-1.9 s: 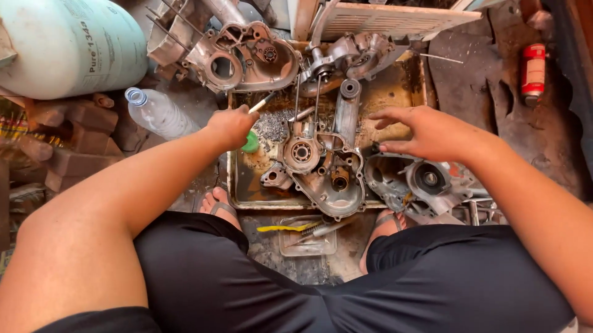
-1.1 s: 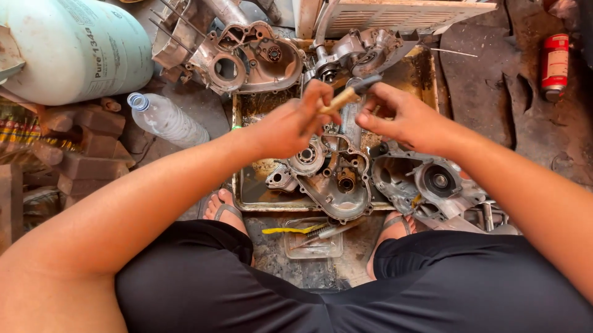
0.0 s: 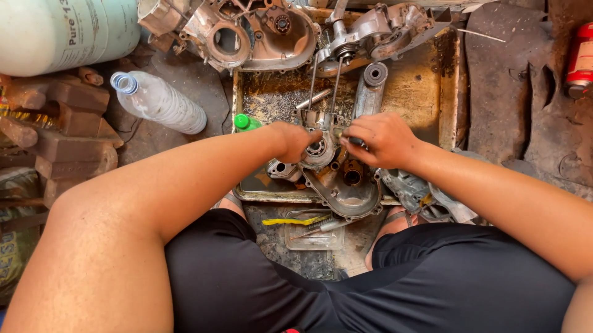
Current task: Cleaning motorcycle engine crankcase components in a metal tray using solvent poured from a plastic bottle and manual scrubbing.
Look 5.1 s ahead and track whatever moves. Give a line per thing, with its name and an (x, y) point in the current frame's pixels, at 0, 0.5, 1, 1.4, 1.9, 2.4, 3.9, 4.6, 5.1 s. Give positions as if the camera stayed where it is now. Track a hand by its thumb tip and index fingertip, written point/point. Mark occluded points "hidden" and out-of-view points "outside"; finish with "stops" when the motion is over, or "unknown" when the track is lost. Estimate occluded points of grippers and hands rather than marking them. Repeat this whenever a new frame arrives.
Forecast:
small cleaning brush with black handle: (353, 141) (350, 133) (356, 135) (347, 143) (345, 143) (349, 138) (339, 156) (335, 157) (341, 155)
left hand: (304, 158)/(319, 138) (298, 157)/(308, 143) (299, 157)/(307, 143) (299, 156)/(300, 147) stops
right hand: (344, 144)/(346, 140) (338, 133)/(342, 137) (346, 136)/(347, 131) (340, 149)/(346, 140) (337, 149)/(346, 142) (336, 137)/(342, 139) (324, 165)/(341, 156) (330, 158)/(337, 158) (332, 152)/(337, 153)

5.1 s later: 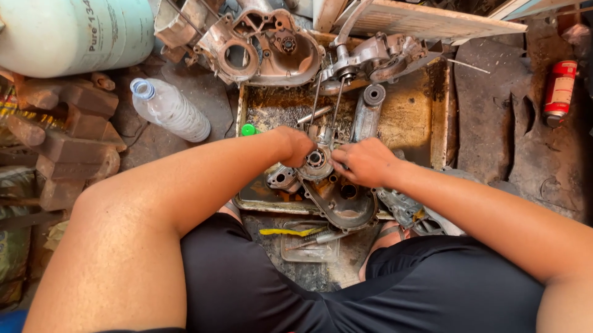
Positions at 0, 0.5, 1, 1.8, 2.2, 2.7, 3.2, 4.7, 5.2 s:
small cleaning brush with black handle: (341, 165) (352, 150) (347, 149) (350, 149) (349, 149) (347, 151) (347, 154) (342, 151) (341, 154)
left hand: (301, 164)/(300, 158) (302, 162)/(300, 156) (301, 162)/(299, 158) (303, 160)/(309, 150) (302, 160)/(310, 149) (304, 160)/(310, 150) (302, 165)/(309, 154) (273, 191)/(272, 185) (289, 182)/(289, 177)
right hand: (333, 161)/(337, 162) (347, 149)/(350, 153) (342, 145)/(348, 150) (337, 141)/(345, 146) (338, 144)/(345, 146) (339, 146)/(344, 147) (339, 153)/(346, 155) (340, 160)/(341, 156) (341, 160)/(339, 154)

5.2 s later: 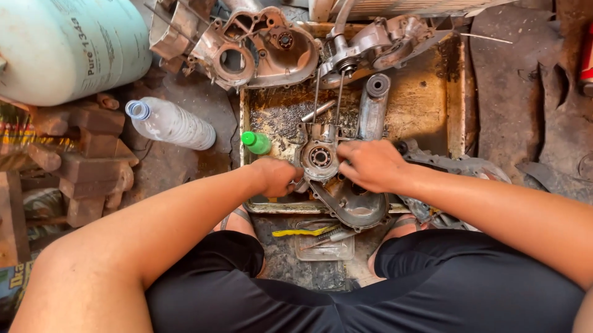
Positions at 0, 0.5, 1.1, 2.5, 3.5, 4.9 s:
small cleaning brush with black handle: (342, 160) (353, 152) (351, 152) (351, 152) (377, 137) (376, 181)
left hand: (292, 189)/(294, 183) (299, 182)/(297, 179) (298, 182)/(295, 179) (295, 182)/(293, 180) (302, 180)/(302, 175) (299, 178)/(299, 173)
right hand: (341, 167)/(340, 159) (351, 156)/(350, 151) (349, 154)/(351, 154) (342, 156)/(343, 152) (380, 141)/(370, 135) (381, 193)/(386, 191)

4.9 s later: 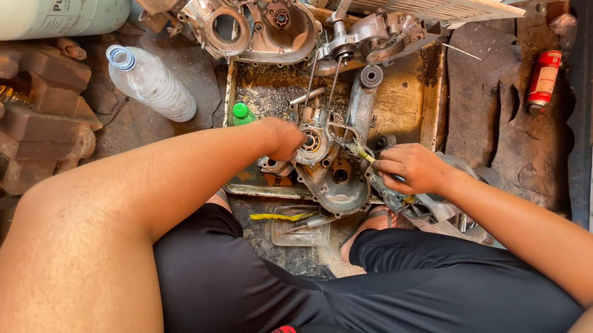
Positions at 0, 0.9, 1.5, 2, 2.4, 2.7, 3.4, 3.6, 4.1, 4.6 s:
small cleaning brush with black handle: (374, 161) (362, 162) (362, 159) stops
right hand: (379, 172)/(382, 171) (361, 179)/(365, 170) (362, 170)/(365, 165) (363, 165)/(364, 163) (366, 164)/(367, 161) stops

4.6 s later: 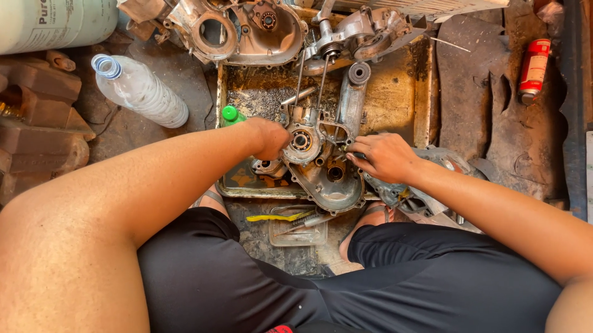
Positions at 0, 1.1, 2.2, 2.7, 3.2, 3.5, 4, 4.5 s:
small cleaning brush with black handle: (354, 153) (354, 153) (351, 162) (345, 178) (336, 182) (339, 180) (328, 169) (331, 181)
right hand: (350, 158)/(353, 153) (352, 156)/(356, 157) (349, 167)/(350, 163) (340, 186)/(342, 184) (333, 191)/(340, 184) (336, 188)/(349, 191) (326, 172)/(322, 168) (324, 184)/(321, 177)

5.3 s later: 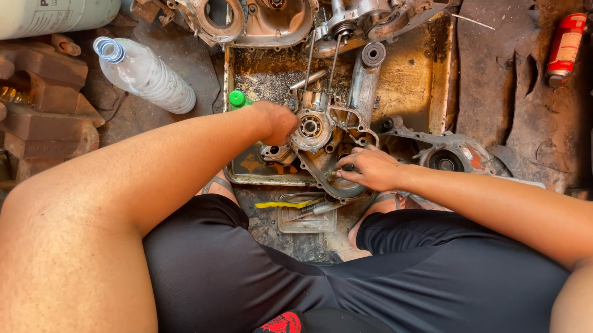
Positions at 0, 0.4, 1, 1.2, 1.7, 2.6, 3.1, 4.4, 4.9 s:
small cleaning brush with black handle: (342, 171) (349, 160) (346, 153) (348, 162) (343, 165) (343, 165) (342, 165) (360, 158) (367, 148)
left hand: (286, 140)/(284, 137) (288, 140)/(286, 137) (310, 130)/(312, 124) (311, 127)/(312, 121) (306, 130)/(307, 122) (299, 130)/(298, 122) (300, 129)/(299, 122) (297, 132)/(295, 125) (291, 136)/(289, 132)
right hand: (338, 175)/(341, 171) (351, 170)/(356, 165) (339, 169)/(346, 166) (341, 164)/(345, 160) (339, 166)/(349, 165) (336, 166)/(346, 165) (336, 171)/(343, 165) (357, 166)/(352, 161) (361, 153)/(359, 151)

